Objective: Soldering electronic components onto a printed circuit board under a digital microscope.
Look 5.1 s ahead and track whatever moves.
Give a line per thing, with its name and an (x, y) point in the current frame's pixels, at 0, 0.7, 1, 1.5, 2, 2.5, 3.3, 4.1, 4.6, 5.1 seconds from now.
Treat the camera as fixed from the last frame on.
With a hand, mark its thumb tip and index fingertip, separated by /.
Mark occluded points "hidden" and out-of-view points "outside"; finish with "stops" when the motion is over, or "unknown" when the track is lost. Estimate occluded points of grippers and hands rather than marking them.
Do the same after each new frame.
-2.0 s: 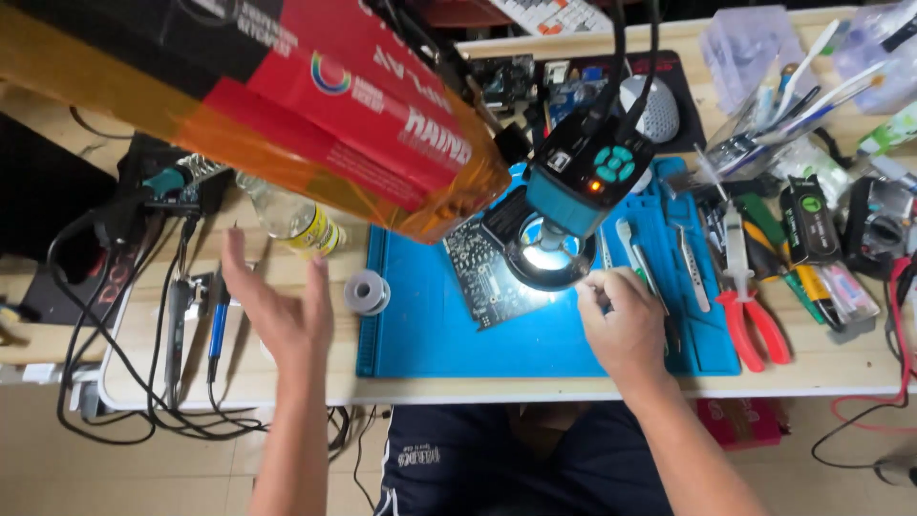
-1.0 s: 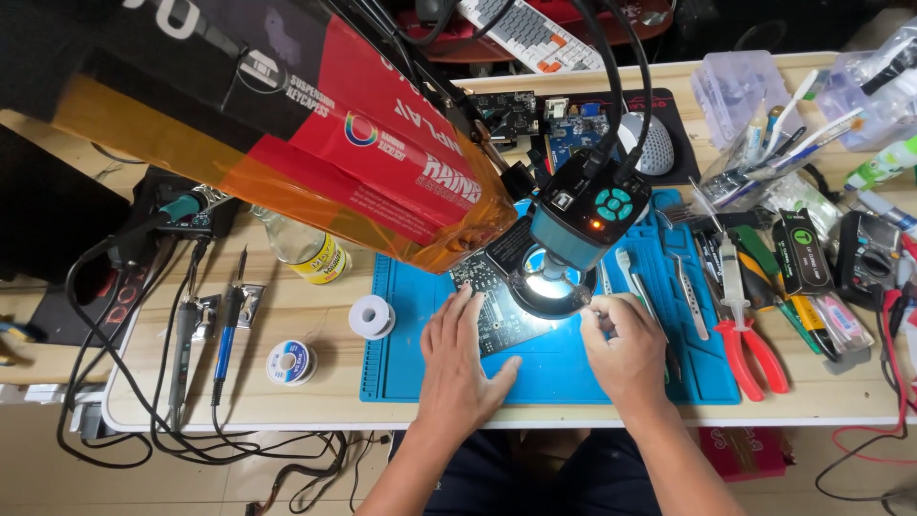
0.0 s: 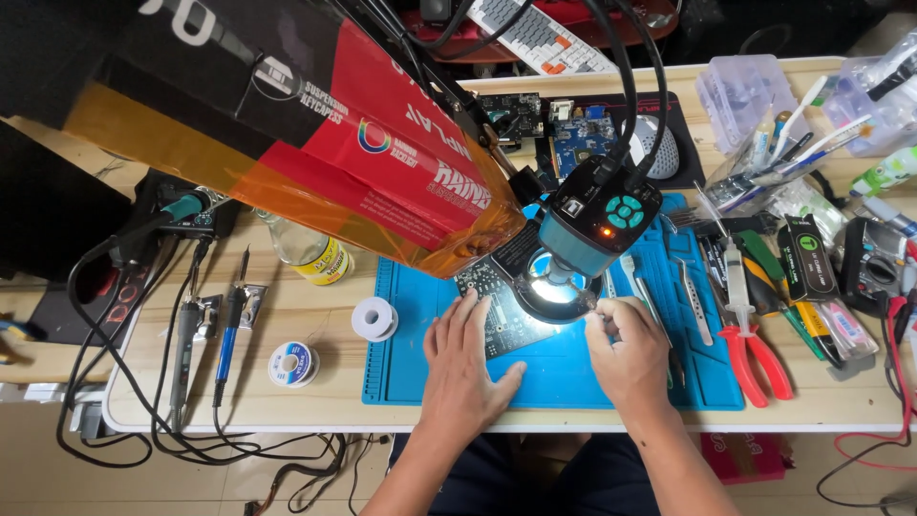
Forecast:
left hand: (520, 364)/(488, 300) (520, 367)/(486, 312) (521, 367)/(486, 320) (520, 368)/(486, 332) (520, 367)/(485, 336) (520, 367)/(485, 336) (521, 367)/(485, 324) stops

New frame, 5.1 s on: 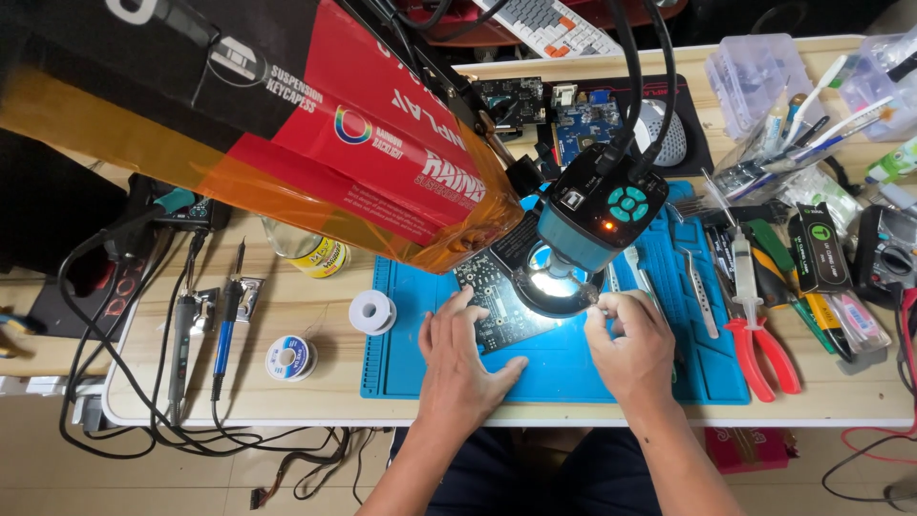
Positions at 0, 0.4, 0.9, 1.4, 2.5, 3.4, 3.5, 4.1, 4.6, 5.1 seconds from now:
left hand: (521, 360)/(485, 319) (521, 361)/(486, 318) (521, 362)/(484, 314) (520, 362)/(485, 315) (521, 362)/(484, 315) (520, 364)/(487, 317) (521, 363)/(488, 318) (532, 361)/(507, 315) (556, 348)/(535, 287) (555, 347)/(535, 285)
right hand: (598, 310)/(596, 308) (599, 313)/(596, 313) (600, 308)/(597, 306) (597, 309)/(595, 317) (597, 306)/(596, 312) (601, 305)/(601, 307) (602, 304)/(601, 306) (605, 303)/(601, 299) (588, 294)/(586, 300) (547, 278)/(562, 268)

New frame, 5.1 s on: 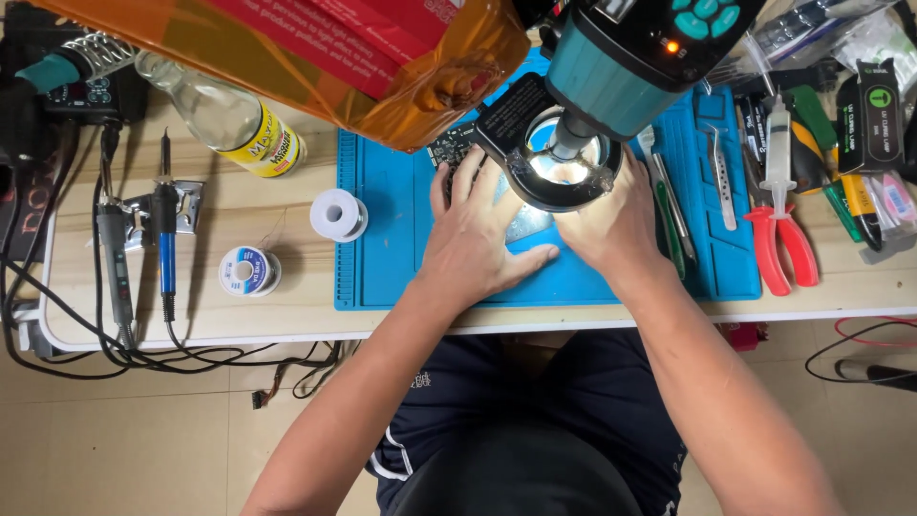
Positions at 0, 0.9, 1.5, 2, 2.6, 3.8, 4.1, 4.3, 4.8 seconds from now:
blue-handled soldering iron: (166, 234) (166, 234) (166, 234) (166, 234) (166, 234) (164, 235) (140, 235) (120, 264) (613, 379)
left hand: (555, 247)/(532, 174) (549, 239)/(529, 180) (533, 220)/(527, 213) (527, 219)/(518, 224) (514, 211)/(508, 214) (171, 412)/(180, 410) (184, 404)/(196, 404) (172, 415)/(190, 411) (464, 244)/(460, 243)
right hand: (549, 164)/(569, 149) (567, 163)/(565, 141) (535, 197)/(542, 198) (545, 201)/(554, 204) (568, 261)/(571, 265) (179, 243)/(179, 251) (158, 238)/(149, 242) (132, 268)/(117, 270) (599, 400)/(609, 365)

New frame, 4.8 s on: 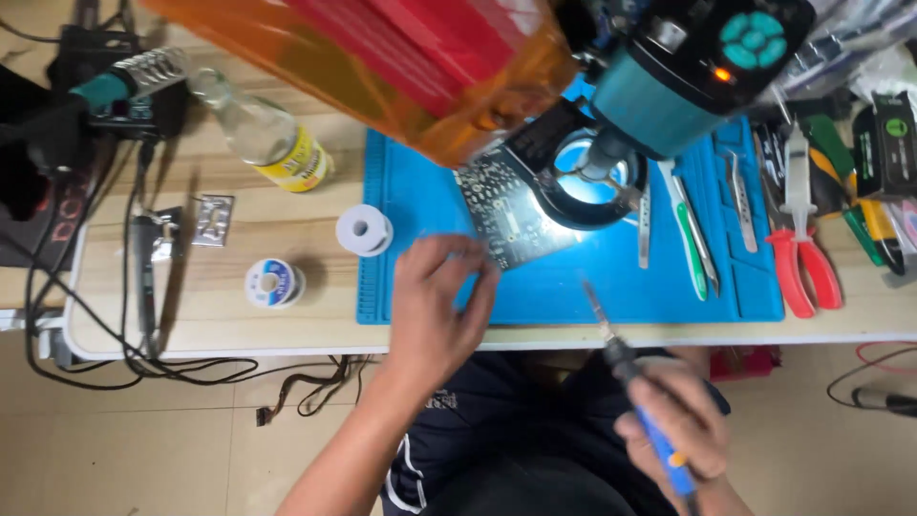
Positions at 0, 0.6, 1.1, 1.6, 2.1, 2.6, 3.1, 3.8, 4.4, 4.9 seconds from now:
blue-handled soldering iron: (640, 401) (697, 273) (690, 262) (683, 256) (685, 260) (684, 260) (686, 256) (687, 258) (677, 261) (669, 263)
left hand: (492, 263)/(488, 262) (543, 206)/(544, 191) (545, 207)/(546, 169) (555, 203)/(544, 165) (562, 204)/(542, 155) (565, 197)/(542, 147) (555, 197)/(544, 168) (561, 188)/(540, 159) (559, 196)/(532, 165) (565, 195)/(546, 152)
right hand: (627, 422)/(635, 386) (679, 265)/(672, 246) (669, 249)/(661, 232) (661, 249)/(651, 229) (663, 252)/(658, 228) (661, 252)/(654, 229) (664, 249)/(655, 227) (661, 250)/(658, 225) (652, 259)/(653, 236) (644, 266)/(640, 239)

